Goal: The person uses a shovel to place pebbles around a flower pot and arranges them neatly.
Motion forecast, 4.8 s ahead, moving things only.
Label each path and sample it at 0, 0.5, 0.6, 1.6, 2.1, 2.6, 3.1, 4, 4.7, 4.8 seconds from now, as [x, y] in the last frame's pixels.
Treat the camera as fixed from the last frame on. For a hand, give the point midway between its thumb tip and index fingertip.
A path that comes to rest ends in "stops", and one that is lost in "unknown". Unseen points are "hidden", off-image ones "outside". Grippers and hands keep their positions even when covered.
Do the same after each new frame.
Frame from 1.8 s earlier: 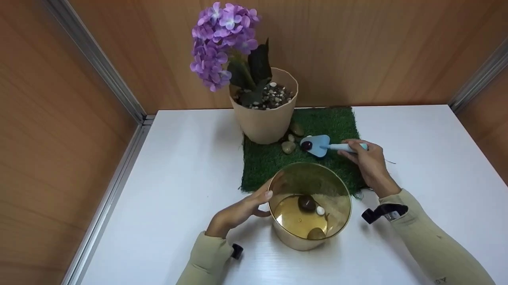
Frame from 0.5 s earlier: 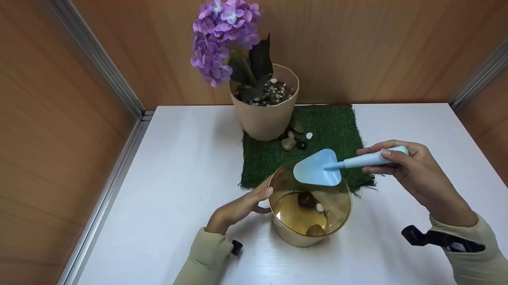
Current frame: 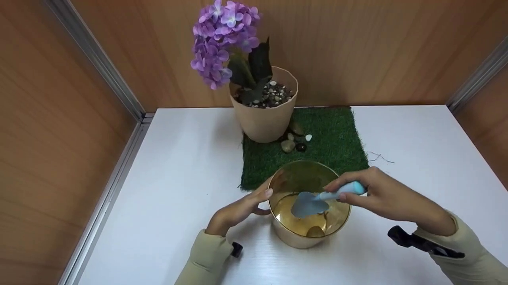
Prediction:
light blue shovel: [322, 198] [317, 209] [318, 211] [319, 215] [312, 216] [311, 215] [310, 217] [315, 210] [320, 206] [320, 207]
olive-brown pebble: [315, 232] [315, 232] [315, 232] hidden hidden hidden hidden [295, 231] [296, 228] [296, 227]
right hand: [328, 194] [315, 209] [315, 211] [316, 211] [310, 212] [309, 211] [309, 209] [323, 191] [338, 184] [339, 184]

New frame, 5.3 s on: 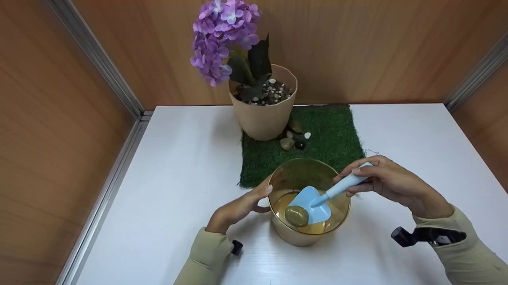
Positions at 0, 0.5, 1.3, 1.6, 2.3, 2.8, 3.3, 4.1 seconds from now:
light blue shovel: [323, 198] [328, 176] [341, 136] [341, 139] [338, 141] [337, 141] [345, 137] [350, 146]
olive-brown pebble: [297, 215] [299, 186] [316, 136] [319, 137] [318, 139] [312, 141] stops
right hand: [343, 175] [354, 156] [368, 126] [363, 129] [354, 133] [352, 134] [360, 132] [382, 139]

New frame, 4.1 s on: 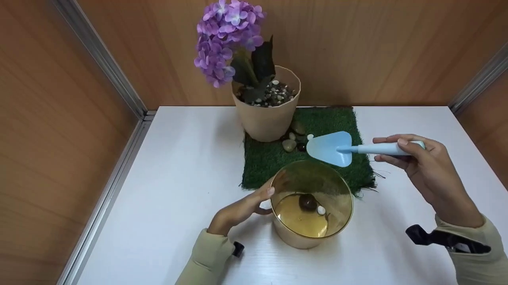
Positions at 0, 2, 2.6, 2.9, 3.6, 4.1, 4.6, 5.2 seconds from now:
light blue shovel: [353, 149] hidden [314, 205] [319, 214] [320, 212] [322, 219] [316, 219] [313, 218]
small white pebble: [321, 210] hidden [322, 214] [324, 225] [323, 226] hidden hidden hidden

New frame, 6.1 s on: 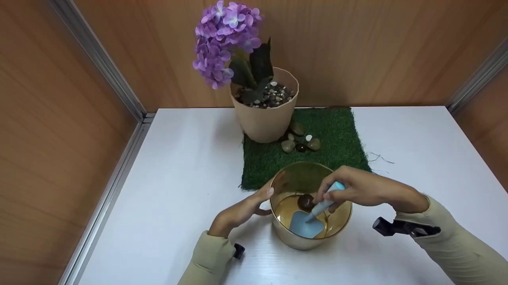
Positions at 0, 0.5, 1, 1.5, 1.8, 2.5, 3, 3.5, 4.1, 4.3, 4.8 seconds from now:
light blue shovel: [313, 215] [318, 208] [320, 202] [320, 204] [321, 201] [339, 150] [342, 139] [337, 137] [332, 130] [336, 129] [343, 137]
small white pebble: hidden [298, 233] [292, 229] [295, 228] [296, 219] [311, 154] [319, 135] [319, 130] [307, 132] stops
right hand: [318, 202] [331, 187] [339, 180] [338, 182] [341, 179] [366, 138] [365, 133] [354, 134] [343, 132] [351, 130] [372, 131]

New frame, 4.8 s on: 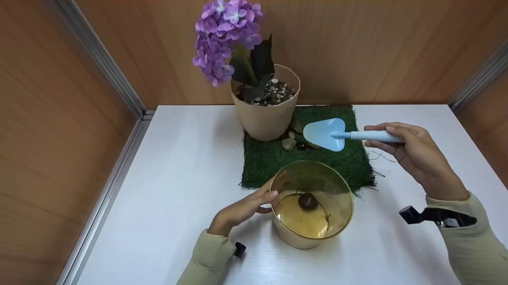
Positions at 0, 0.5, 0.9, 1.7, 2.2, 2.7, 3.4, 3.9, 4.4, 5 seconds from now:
light blue shovel: [344, 135] [325, 174] [317, 186] [311, 192] [316, 210] [316, 213] [309, 217] [307, 217] [311, 213] [319, 211]
large dark brown pebble: [308, 201] [308, 201] [308, 201] [308, 207] [308, 231] [305, 234] [302, 236] stops
right hand: [375, 130] [347, 162] [327, 185] [313, 197] [316, 203] [314, 205] [309, 206] [309, 203] [318, 196] [332, 191]

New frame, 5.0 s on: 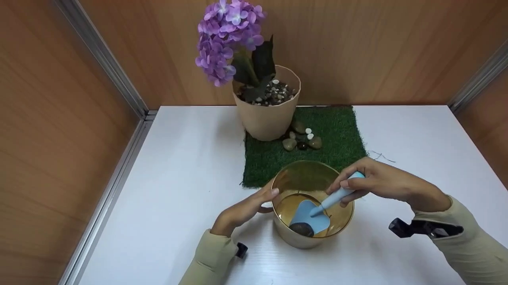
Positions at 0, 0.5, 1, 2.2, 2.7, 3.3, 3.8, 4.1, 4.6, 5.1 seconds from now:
light blue shovel: [319, 209] [323, 207] [326, 206] [330, 174] [338, 145] [325, 148] [306, 151] [298, 151] [295, 152] [295, 156]
large dark brown pebble: [302, 230] [302, 227] [303, 225] [303, 185] [312, 146] [306, 148] [288, 151] [280, 150] stops
right hand: [332, 189] [340, 185] [345, 184] [356, 155] [366, 132] [344, 137] [321, 140] [314, 141] [311, 141] [311, 147]

